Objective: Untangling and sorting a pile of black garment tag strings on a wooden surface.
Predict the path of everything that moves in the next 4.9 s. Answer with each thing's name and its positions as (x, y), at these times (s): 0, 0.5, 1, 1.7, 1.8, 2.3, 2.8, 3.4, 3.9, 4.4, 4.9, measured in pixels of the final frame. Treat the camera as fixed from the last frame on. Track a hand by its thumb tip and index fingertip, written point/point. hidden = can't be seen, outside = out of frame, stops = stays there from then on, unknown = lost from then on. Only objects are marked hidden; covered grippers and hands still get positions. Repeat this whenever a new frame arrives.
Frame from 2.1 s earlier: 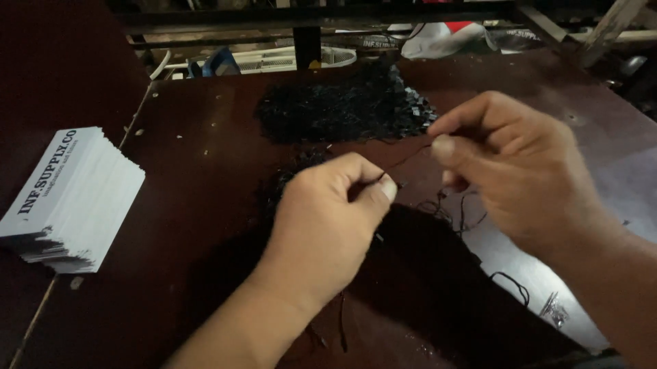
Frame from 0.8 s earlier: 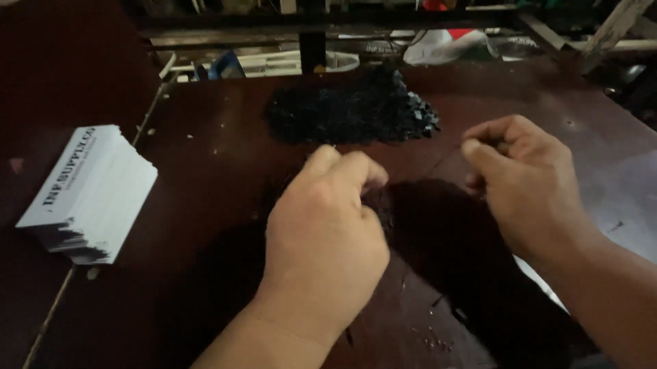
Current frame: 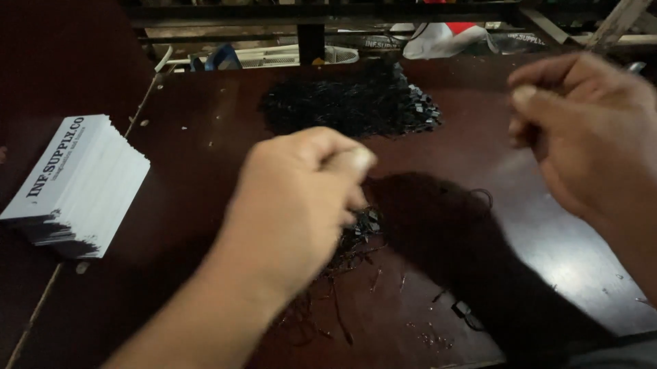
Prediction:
black tag string: (441, 129) (386, 162) (367, 139) (380, 147) (379, 148) (364, 142) (353, 135) stops
left hand: (364, 155)/(378, 173) (311, 178)/(309, 203) (273, 132)/(280, 146) (318, 161)/(323, 178) (315, 156)/(318, 177) (281, 145)/(287, 161) (272, 130)/(270, 150) (271, 121)/(268, 137) (292, 138)/(286, 141) (259, 115)/(259, 144) (316, 186)/(299, 188)
right hand: (514, 90)/(518, 81) (458, 150)/(450, 147) (464, 133)/(459, 130) (448, 137)/(446, 133) (448, 135)/(446, 131) (455, 135)/(449, 135) (436, 131)/(431, 137) (421, 128)/(427, 135) (424, 123)/(429, 132) (446, 123)/(448, 131) (422, 189)/(419, 177)

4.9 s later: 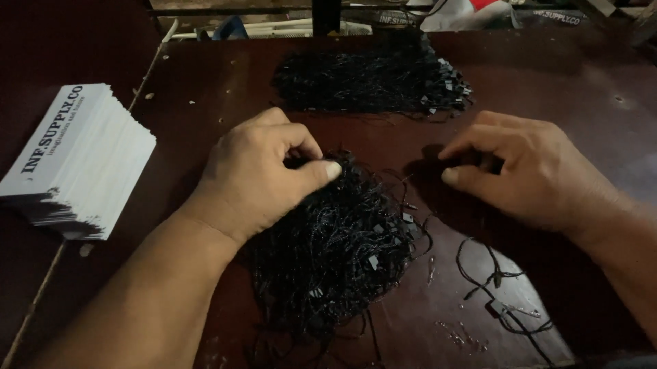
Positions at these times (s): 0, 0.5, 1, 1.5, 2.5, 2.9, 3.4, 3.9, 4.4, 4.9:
black tag string: (409, 176) (409, 176) (409, 174) (419, 163) (418, 168) (417, 166) (475, 113) (398, 112) (369, 116) (371, 115)
left hand: (335, 169)/(317, 170) (334, 177)/(314, 182) (330, 166)/(314, 180) (328, 165)/(314, 179) (326, 164)/(314, 179) (325, 125)/(314, 136) (462, 133)/(460, 153) (295, 97)/(323, 123) (273, 104)/(274, 127) (282, 106)/(286, 119)
right hand: (451, 174)/(448, 161) (448, 180)/(448, 171) (473, 159)/(455, 152) (502, 139)/(489, 124) (499, 138)/(477, 138) (498, 139)/(494, 132) (503, 58)/(511, 56) (503, 115)/(495, 113) (465, 120)/(462, 126) (452, 111)/(456, 115)

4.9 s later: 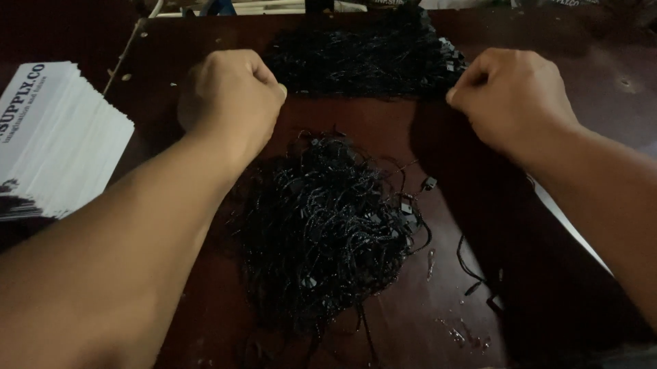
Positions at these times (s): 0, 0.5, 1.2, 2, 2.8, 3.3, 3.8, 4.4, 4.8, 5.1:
black tag string: hidden hidden hidden hidden (391, 157) (395, 147) (396, 133) (443, 90) (401, 95) (392, 94)
left hand: (271, 87)/(276, 101) (279, 81)/(275, 92) (318, 141)/(310, 143) (313, 134)/(306, 143) (311, 131)/(308, 142) (311, 130)/(305, 145) (348, 71)/(346, 82) (443, 118)/(440, 139) (324, 100)/(332, 126) (290, 84)/(293, 117)
right hand: (453, 93)/(456, 98) (461, 82)/(464, 90) (439, 156)/(432, 142) (430, 155)/(421, 140) (433, 157)/(437, 155) (450, 132)/(454, 131) (445, 123)/(428, 106) (469, 49)/(472, 38) (484, 87)/(473, 83) (493, 83)/(488, 82)

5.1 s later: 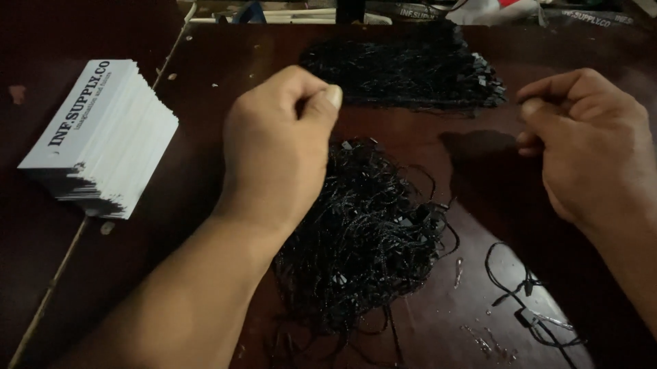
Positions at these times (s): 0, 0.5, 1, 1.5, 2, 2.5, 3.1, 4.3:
black tag string: (427, 105) (435, 116) (404, 108) (395, 108) (405, 105) hidden hidden hidden
left hand: (333, 91)/(334, 121) (355, 116)/(360, 133) (318, 93)/(316, 119) (312, 93)/(307, 104) (311, 90)/(303, 111) (338, 140)/(325, 149) (343, 136)/(330, 152) (352, 156)/(334, 160)
right hand: (526, 99)/(522, 98) (523, 105)/(514, 107) (491, 115)/(490, 118) (481, 108)/(484, 111) (503, 102)/(501, 110) (449, 148)/(451, 154) (435, 174)/(419, 136) (404, 178)/(374, 136)

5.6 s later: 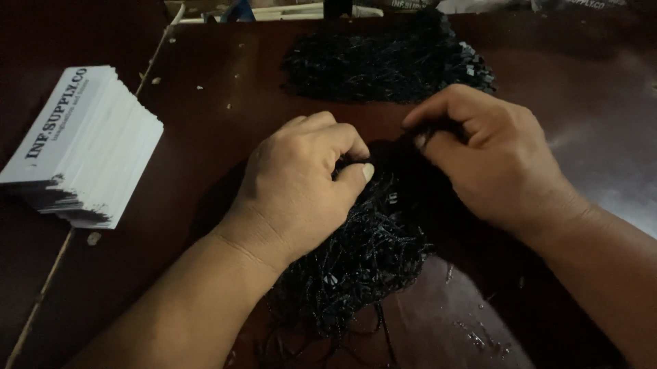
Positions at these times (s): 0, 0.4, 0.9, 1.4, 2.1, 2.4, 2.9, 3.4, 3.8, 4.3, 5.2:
black tag string: (400, 141) (403, 134) (411, 129) (407, 131) (420, 132) (421, 135) (428, 131) (420, 132) (418, 131) (431, 130) (421, 126)
left hand: (365, 166)/(360, 170) (359, 161)/(356, 171) (357, 157)/(353, 172) (354, 153)/(350, 169) (355, 152)/(353, 169) (354, 153)/(352, 168) (354, 154)/(350, 169) (354, 154)/(350, 167) (353, 154)/(351, 166) (353, 153)/(351, 167) (395, 107)/(377, 59)
right hand: (420, 137)/(406, 128) (439, 126)/(415, 124) (447, 110)/(434, 112) (451, 98)/(429, 113) (454, 98)/(450, 109) (455, 111)/(452, 120) (484, 103)/(462, 105) (455, 111)/(459, 114) (456, 121)/(446, 110) (468, 105)/(466, 111) (435, 123)/(439, 109)

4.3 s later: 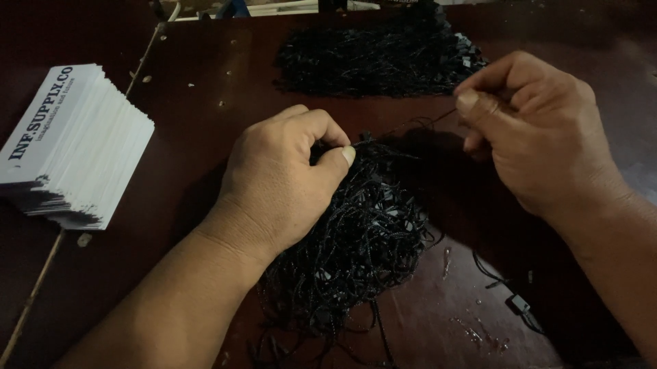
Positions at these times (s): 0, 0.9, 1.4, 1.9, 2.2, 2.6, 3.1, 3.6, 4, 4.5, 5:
black tag string: (426, 123) (414, 119) (439, 99) (435, 127) (447, 122) (487, 99) (402, 130) (380, 92) (378, 94) (382, 91) hidden
left hand: (346, 148)/(344, 163) (384, 98)/(364, 49) (385, 119)/(383, 151) (349, 158)/(358, 167) (327, 148)/(337, 134) (449, 143)/(456, 161) (285, 126)/(300, 144) (280, 86)/(273, 107) (292, 84)/(285, 94) (284, 82)/(278, 83) (340, 150)/(321, 153)
right hand: (463, 97)/(461, 102) (429, 115)/(433, 101) (488, 72)/(497, 74) (526, 101)/(521, 96) (565, 91)/(553, 85) outside (519, 126)/(515, 137) (488, 80)/(486, 90) (472, 83)/(471, 97) (482, 67)/(479, 74) (421, 192)/(411, 169)

